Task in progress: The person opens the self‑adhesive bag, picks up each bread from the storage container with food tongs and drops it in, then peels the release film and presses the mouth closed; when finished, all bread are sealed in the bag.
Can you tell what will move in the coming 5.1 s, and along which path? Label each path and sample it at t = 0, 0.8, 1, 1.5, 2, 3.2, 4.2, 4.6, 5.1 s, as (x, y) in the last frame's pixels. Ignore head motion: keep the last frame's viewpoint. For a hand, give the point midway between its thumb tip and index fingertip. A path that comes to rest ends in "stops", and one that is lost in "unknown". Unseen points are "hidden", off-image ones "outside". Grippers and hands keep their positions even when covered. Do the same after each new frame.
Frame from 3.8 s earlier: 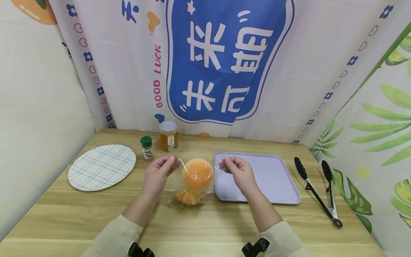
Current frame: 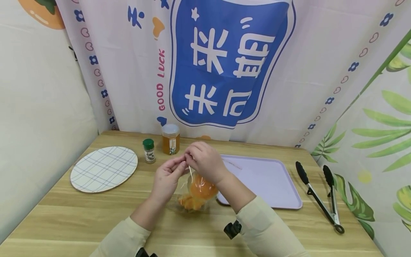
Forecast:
thin translucent release film strip: hidden hidden hidden hidden hidden (212, 148) (212, 151) (224, 152) (247, 153)
left hand: (180, 160) (182, 160) (181, 160) (181, 159) (181, 160) (180, 158) (176, 156) (176, 155) (175, 153)
right hand: (180, 154) (180, 156) (180, 156) (182, 154) (181, 156) (189, 149) (219, 149) (239, 147) (267, 148)

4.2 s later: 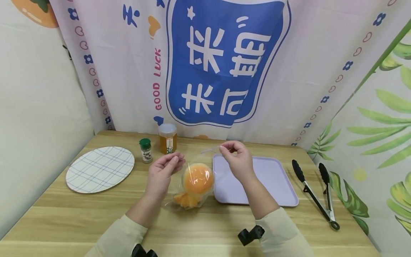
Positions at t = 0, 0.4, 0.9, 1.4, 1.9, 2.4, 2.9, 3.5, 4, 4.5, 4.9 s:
thin translucent release film strip: (209, 150) (221, 151) (244, 151) (257, 155) (262, 157) (265, 160) (272, 199) (275, 219) (272, 221) (272, 221) hidden
right hand: (216, 148) (236, 146) (264, 146) (282, 150) (290, 154) (288, 161) (286, 197) (292, 218) (299, 209) (246, 175) (217, 168)

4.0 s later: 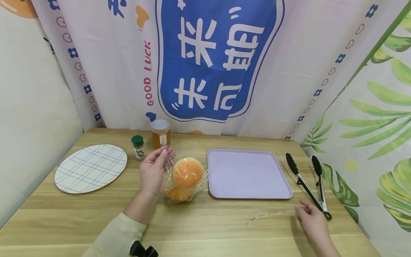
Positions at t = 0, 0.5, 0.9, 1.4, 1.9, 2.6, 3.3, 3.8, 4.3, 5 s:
clear plastic bag of bread: (186, 177) (186, 177) (185, 177) (188, 174) (189, 184) (190, 185) (191, 185) stops
left hand: (161, 148) (162, 148) (162, 148) (158, 149) (160, 155) (167, 161) (163, 161) (163, 165) (168, 166) (169, 160)
right hand: (292, 202) (241, 170) (211, 164) (216, 159) (214, 163) (211, 162) (215, 161) (219, 164) (221, 164) (216, 163)

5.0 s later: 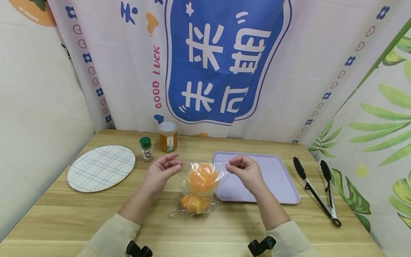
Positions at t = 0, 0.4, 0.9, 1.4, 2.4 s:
clear plastic bag of bread: (200, 187) (200, 186) (199, 188) (197, 187) (187, 183)
left hand: (175, 161) (180, 167) (182, 167) (177, 166) (168, 158)
right hand: (222, 165) (220, 160) (194, 166) (210, 166) (205, 156)

